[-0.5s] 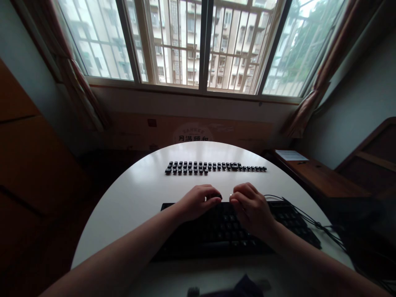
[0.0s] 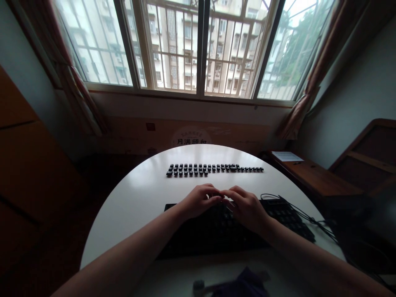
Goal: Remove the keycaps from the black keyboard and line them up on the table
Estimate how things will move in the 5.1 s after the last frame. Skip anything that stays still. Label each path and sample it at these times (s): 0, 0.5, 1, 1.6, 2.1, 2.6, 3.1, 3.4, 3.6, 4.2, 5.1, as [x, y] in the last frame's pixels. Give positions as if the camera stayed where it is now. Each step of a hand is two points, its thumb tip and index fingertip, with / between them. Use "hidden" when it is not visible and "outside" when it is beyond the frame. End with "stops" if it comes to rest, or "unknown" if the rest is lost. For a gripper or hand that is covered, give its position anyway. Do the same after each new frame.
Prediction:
black keycap: [222, 196] [219, 186] [204, 174] [200, 176] [201, 179] [204, 186] [206, 187] [206, 187] [208, 184] [213, 177] [206, 174]
left hand: [223, 199]/[224, 199] [217, 193]/[217, 192] [210, 199]/[209, 203] [210, 200]/[208, 204] [210, 199]/[208, 204] [210, 199]/[211, 202] [210, 199]/[210, 202] [209, 198]/[211, 200] [209, 198]/[209, 202] stops
right hand: [226, 202]/[220, 195] [222, 188]/[221, 186] [213, 172]/[212, 173] [205, 176]/[201, 174] [202, 177]/[201, 179] [205, 186]/[202, 184] [208, 190]/[206, 187] [209, 191]/[203, 184] [209, 188]/[206, 185] [214, 179]/[213, 177] [208, 169]/[206, 169]

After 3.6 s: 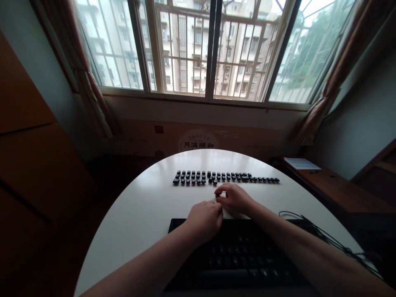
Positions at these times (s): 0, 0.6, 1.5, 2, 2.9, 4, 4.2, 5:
black keycap: [218, 195] [223, 186] [215, 184] [212, 182] stops
right hand: [219, 199]/[216, 195] [225, 189]/[223, 187] [218, 178]/[216, 177] [211, 182]/[210, 182] [215, 182]/[213, 180] [214, 181]/[210, 176] [222, 176]/[218, 175] [216, 184]/[215, 182]

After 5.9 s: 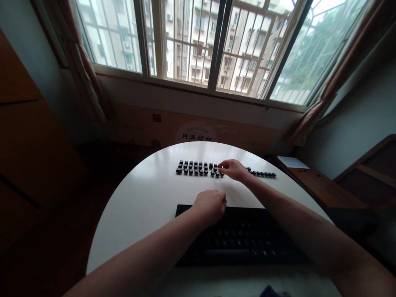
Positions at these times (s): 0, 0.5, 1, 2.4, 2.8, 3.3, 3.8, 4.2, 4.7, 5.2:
right hand: [220, 170]/[218, 168] [214, 165]/[212, 165] [213, 167]/[211, 167] [211, 170]/[211, 168] [213, 164]/[213, 164] [212, 168]/[211, 168] [209, 166]/[208, 166] [207, 168]/[205, 168] [208, 169]/[207, 170] [207, 174]/[206, 173]

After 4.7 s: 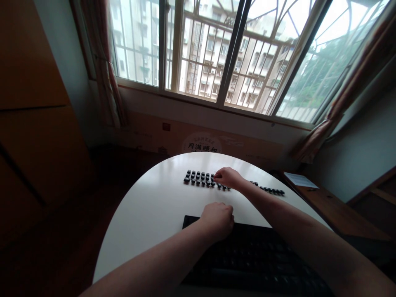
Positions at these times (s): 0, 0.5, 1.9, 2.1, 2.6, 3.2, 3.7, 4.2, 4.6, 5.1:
wire keycap puller: hidden hidden [279, 214] [288, 207] [269, 214] [263, 223] [259, 229] [272, 221] [273, 224] [274, 230]
black keycap: hidden hidden hidden hidden hidden [252, 240] [250, 240] [259, 234] [252, 215] [249, 213]
left hand: [232, 217]/[229, 219] [232, 218]/[229, 220] [240, 224]/[239, 224] [237, 223]/[236, 224] [235, 223]/[233, 224] [231, 224]/[232, 222] [230, 225]/[232, 222] [230, 225]/[232, 221] [244, 214]/[243, 215] [247, 216]/[244, 216]
right hand: [215, 180]/[215, 181] [214, 185]/[213, 184] [277, 217]/[268, 209] [285, 207]/[277, 208] [264, 217]/[260, 223] [257, 225]/[255, 231] [252, 236]/[254, 238] [266, 220]/[264, 227] [266, 227]/[264, 227] [268, 233]/[264, 234]

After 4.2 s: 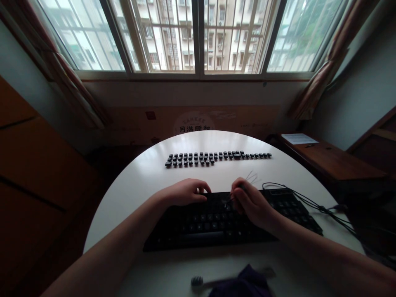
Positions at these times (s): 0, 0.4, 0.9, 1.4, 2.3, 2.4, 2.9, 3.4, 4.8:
wire keycap puller: [240, 189] [239, 193] [239, 198] [242, 193] hidden hidden hidden hidden hidden
black keycap: [226, 204] [218, 188] [217, 187] [220, 190] [217, 182] [218, 169] [216, 163] stops
left hand: [206, 200]/[210, 196] [212, 189]/[215, 189] [217, 189]/[217, 189] [221, 193]/[223, 191] [210, 178]/[212, 178] [207, 178]/[209, 179] [210, 183]/[208, 187] stops
right hand: [233, 190]/[233, 196] [233, 196]/[231, 197] [234, 201]/[228, 203] [236, 188]/[231, 193] [223, 185]/[218, 180] [221, 171]/[218, 169] [217, 162]/[216, 162] stops

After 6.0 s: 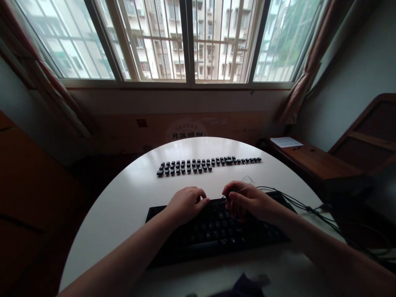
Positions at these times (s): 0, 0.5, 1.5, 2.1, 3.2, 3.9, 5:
wire keycap puller: [234, 191] [232, 192] [241, 193] [234, 207] [228, 213] hidden hidden
black keycap: hidden [224, 213] [226, 204] [213, 198] [216, 201] [218, 169] [213, 168]
left hand: [208, 201]/[206, 203] [210, 205]/[208, 202] [210, 205]/[207, 202] [213, 200]/[215, 201] [217, 207]/[217, 207] [208, 201]/[209, 204] [208, 202]/[209, 206]
right hand: [228, 197]/[225, 196] [225, 197]/[228, 204] [235, 196]/[234, 200] [227, 210]/[223, 210] [221, 206]/[214, 201] [220, 169]/[219, 169] [214, 164]/[217, 167]

